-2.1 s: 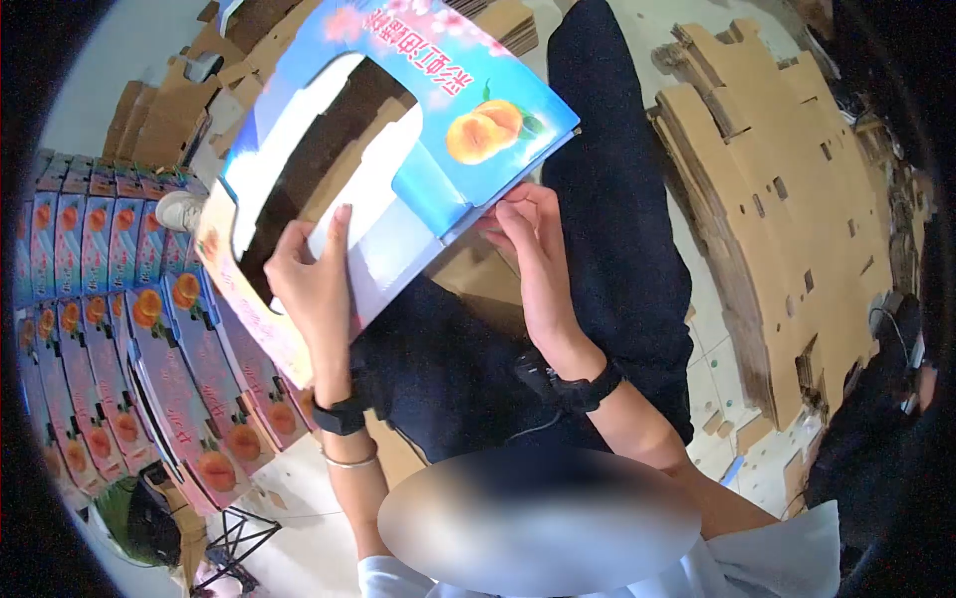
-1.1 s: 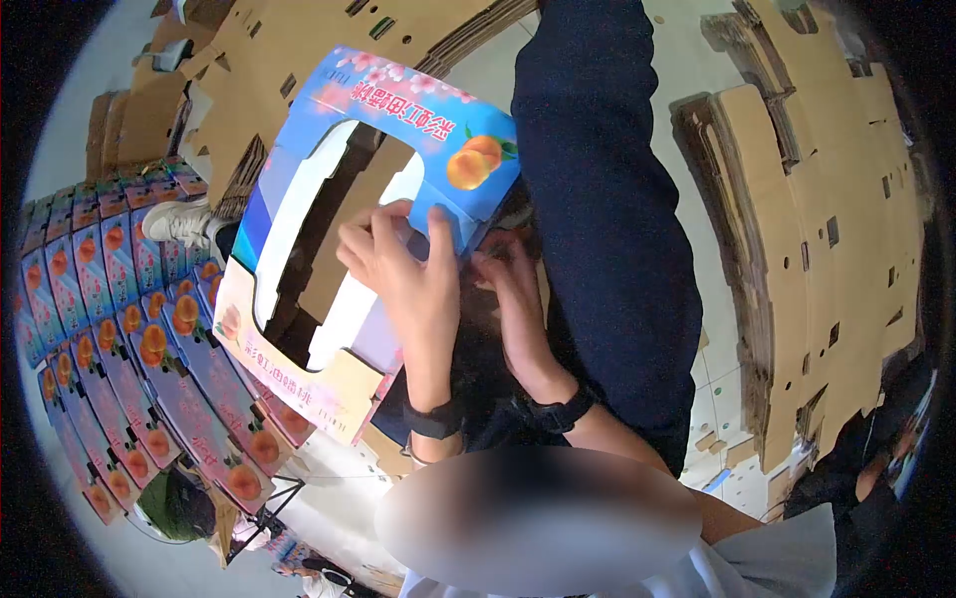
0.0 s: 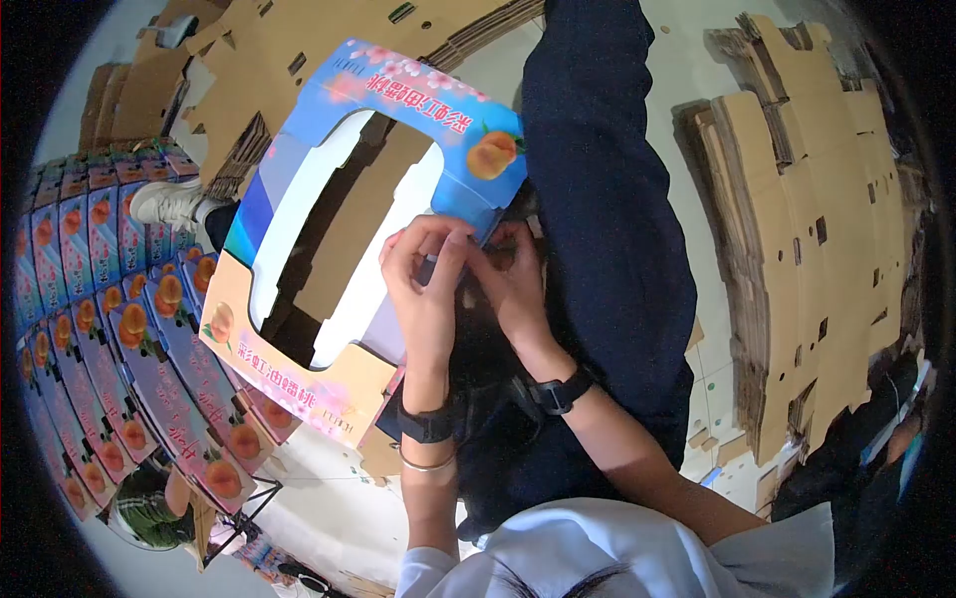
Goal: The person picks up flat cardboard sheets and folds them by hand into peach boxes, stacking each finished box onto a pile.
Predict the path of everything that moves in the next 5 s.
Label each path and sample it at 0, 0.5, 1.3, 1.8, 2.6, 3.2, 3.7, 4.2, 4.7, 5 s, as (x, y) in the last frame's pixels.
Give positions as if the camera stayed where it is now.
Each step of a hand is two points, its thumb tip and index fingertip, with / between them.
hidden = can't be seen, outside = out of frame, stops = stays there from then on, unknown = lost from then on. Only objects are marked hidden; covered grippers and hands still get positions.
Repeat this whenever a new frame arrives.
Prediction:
blue and pink peach box: (356, 236) (356, 239) (351, 241) (361, 248) (361, 261) (351, 279) (348, 282) (347, 286) (349, 286) (334, 281)
left hand: (460, 235)/(465, 236) (473, 239)/(463, 215) (476, 233)/(478, 237) (466, 226)/(466, 232) (401, 234)/(380, 210) (374, 309)/(345, 305) (372, 315)/(354, 316) (380, 317)/(356, 313) (371, 316)/(355, 320) (359, 308)/(342, 328)
right hand: (457, 245)/(484, 233) (467, 239)/(487, 227) (465, 235)/(481, 215) (457, 234)/(479, 207) (455, 234)/(466, 224) (455, 242)/(464, 262) (454, 248)/(465, 271) (459, 242)/(466, 257) (456, 247)/(466, 262) (440, 252)/(456, 240)

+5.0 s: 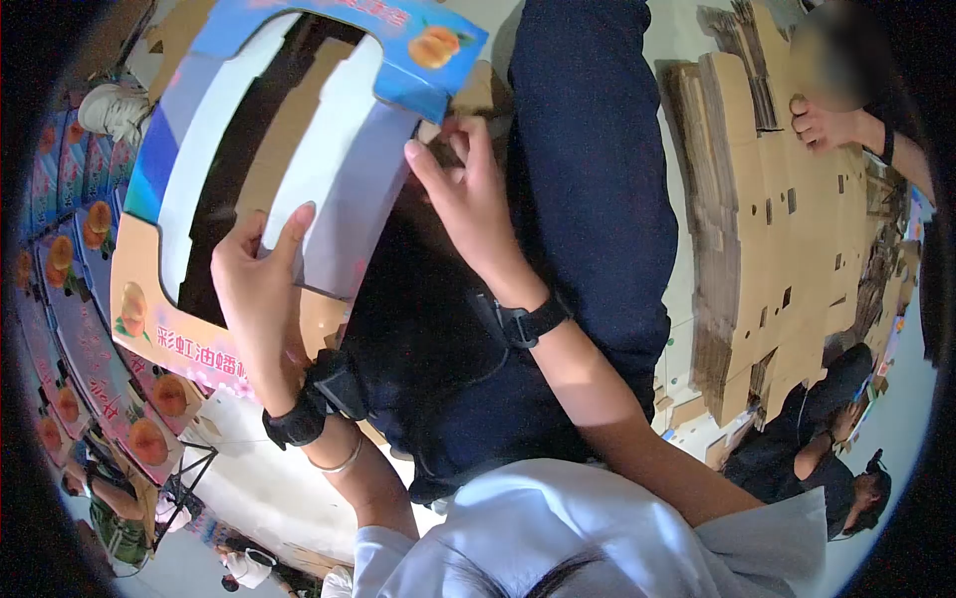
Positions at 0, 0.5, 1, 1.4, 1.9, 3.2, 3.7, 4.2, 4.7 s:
blue and pink peach box: (284, 176) (284, 113) (241, 132) (136, 254) (144, 326) (182, 287) (195, 292) (202, 289) (189, 274)
left hand: (310, 208)/(285, 237) (315, 143)/(309, 176) (297, 177)/(290, 218) (216, 298)/(229, 335) (210, 351)/(228, 384) (220, 317)/(240, 327) (226, 308)/(246, 314) (234, 302)/(252, 304) (210, 296)/(228, 295)
right hand: (418, 143)/(434, 137) (372, 191)/(377, 186) (353, 245)/(362, 236) (298, 403)/(307, 380) (276, 459)/(288, 436) (289, 414)/(301, 390) (297, 383)/(335, 359) (297, 380)/(317, 351) (279, 365)/(320, 347)

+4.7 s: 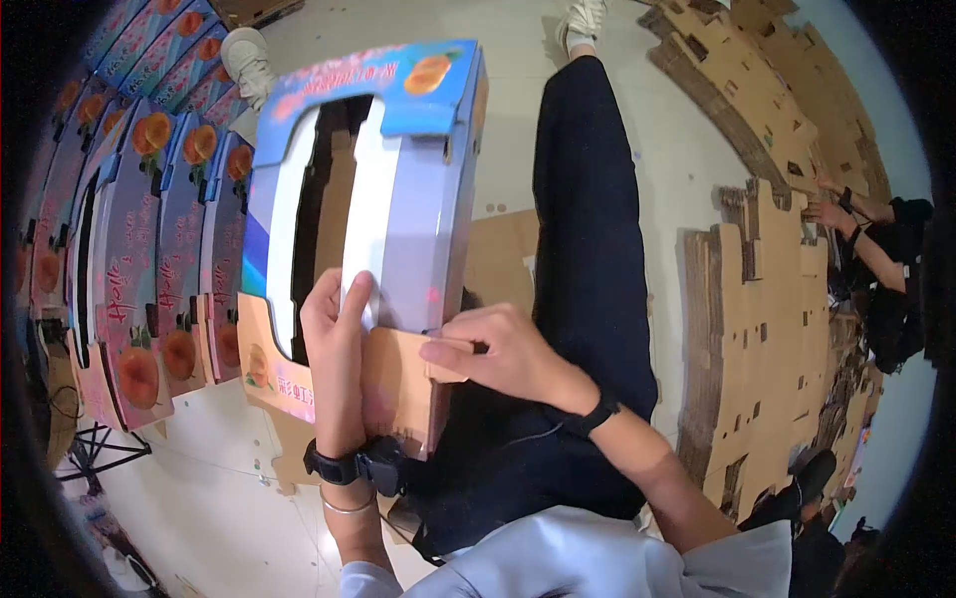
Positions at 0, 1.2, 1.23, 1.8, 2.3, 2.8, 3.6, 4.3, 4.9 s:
blue and pink peach box: (358, 239) (384, 209) (384, 208) (381, 196) (366, 181) (394, 285) (406, 293) (417, 297) (439, 307)
left hand: (364, 269)/(373, 280) (412, 244)/(411, 241) (414, 244)/(413, 241) (394, 220)/(394, 224) (328, 185)/(320, 154) (402, 302)/(385, 294) (388, 298)/(370, 307) (377, 297)/(355, 312) (397, 305)/(389, 324)
right hand: (426, 349)/(452, 353) (479, 298)/(481, 313) (480, 297)/(484, 314) (447, 336)/(445, 319) (444, 310)/(449, 264) (464, 313)/(472, 299) (440, 409)/(438, 395) (472, 471)/(480, 440) (477, 368)/(460, 322)

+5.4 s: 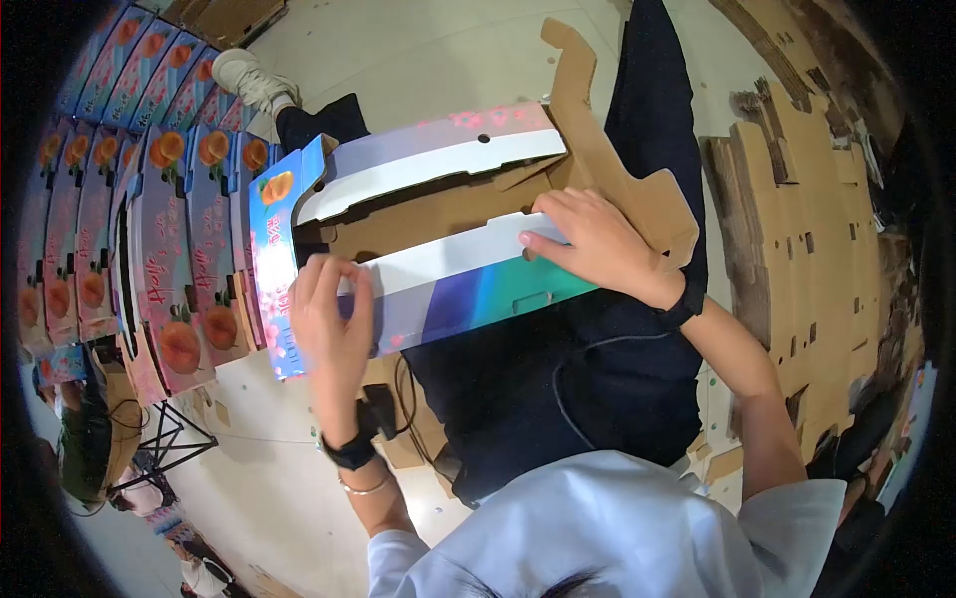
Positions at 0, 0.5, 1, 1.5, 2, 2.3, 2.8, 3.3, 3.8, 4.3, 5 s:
blue and pink peach box: (441, 239) (448, 237) (445, 235) (442, 239) (438, 242) (437, 243) (437, 219) (429, 239) (452, 211) (536, 134) (481, 98)
left hand: (362, 274)/(352, 274) (374, 316)/(356, 321) (404, 352)/(398, 348) outside unknown

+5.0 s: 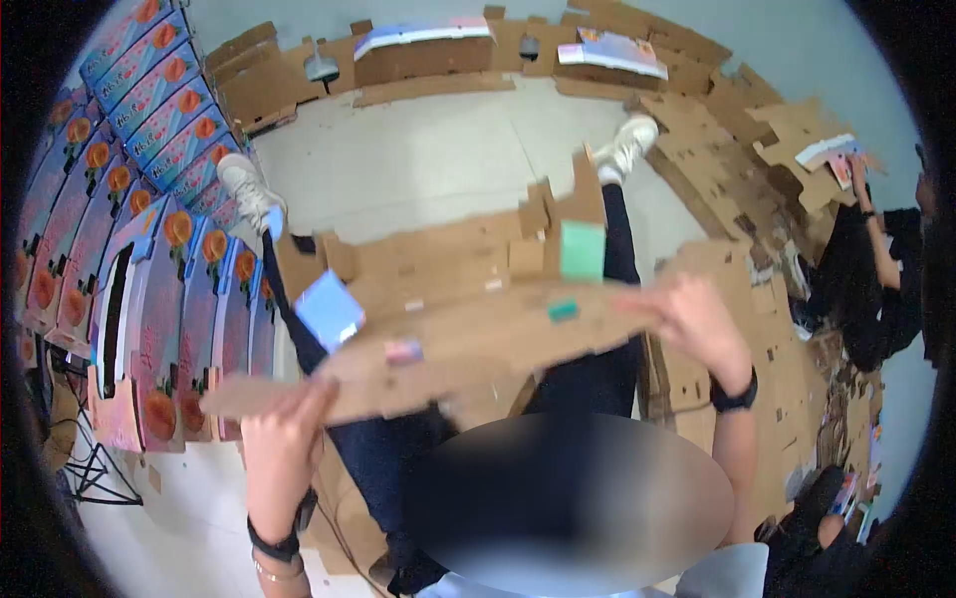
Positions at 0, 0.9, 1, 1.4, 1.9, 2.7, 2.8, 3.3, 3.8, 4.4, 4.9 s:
blue and pink peach box: (448, 306) (403, 73) (419, 105) (441, 152) stops
blue and pink peach box: (142, 326) (142, 326) (142, 326) (142, 326) (142, 326) (134, 306) (137, 281) (403, 263) (431, 327) stops
left hand: (316, 417)/(333, 388) (282, 151)/(290, 117) (336, 208)/(343, 192) (432, 311)/(425, 312) (316, 272)/(308, 227) (121, 354)/(127, 386) (120, 346)/(127, 378) (380, 339)/(351, 332) (411, 380)/(419, 353) (425, 359)/(399, 352) (423, 359)/(404, 347)
right hand: (637, 327)/(623, 307) (578, 103)/(562, 79) (548, 162)/(533, 144) (505, 275)/(506, 245) (502, 317)/(503, 297) (501, 320)/(502, 295) (502, 316)/(502, 284) (609, 235)/(613, 210) (502, 384)/(473, 339) (513, 380)/(512, 361) (458, 349)/(457, 321)

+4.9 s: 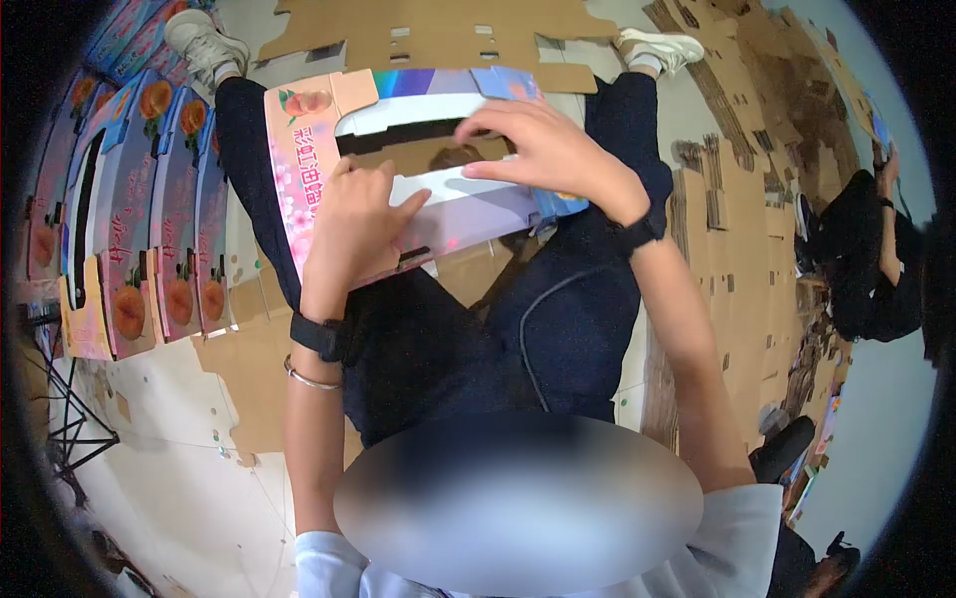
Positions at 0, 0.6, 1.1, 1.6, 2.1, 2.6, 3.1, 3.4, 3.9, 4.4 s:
blue and pink peach box: (423, 169) (425, 167) (426, 169) (365, 131) (356, 207) (341, 224) (367, 214) (364, 243) (373, 251) (371, 252)
left hand: (418, 197)/(393, 180) (403, 181)/(383, 179) (405, 178)/(382, 168) (351, 150)/(327, 161) (387, 241)/(373, 206) (244, 243)/(246, 207) (311, 244)/(320, 212) (294, 231)/(306, 197) (314, 248)/(291, 276) (247, 245)/(249, 262)
right hand: (473, 182)/(472, 145) (399, 255)/(410, 249) (362, 299)/(367, 313) (475, 210)/(467, 194) (452, 174)/(439, 132) (415, 248)/(395, 224) (366, 253)/(386, 235) (382, 276)/(395, 257) (412, 314)/(404, 289) (430, 363)/(421, 349)

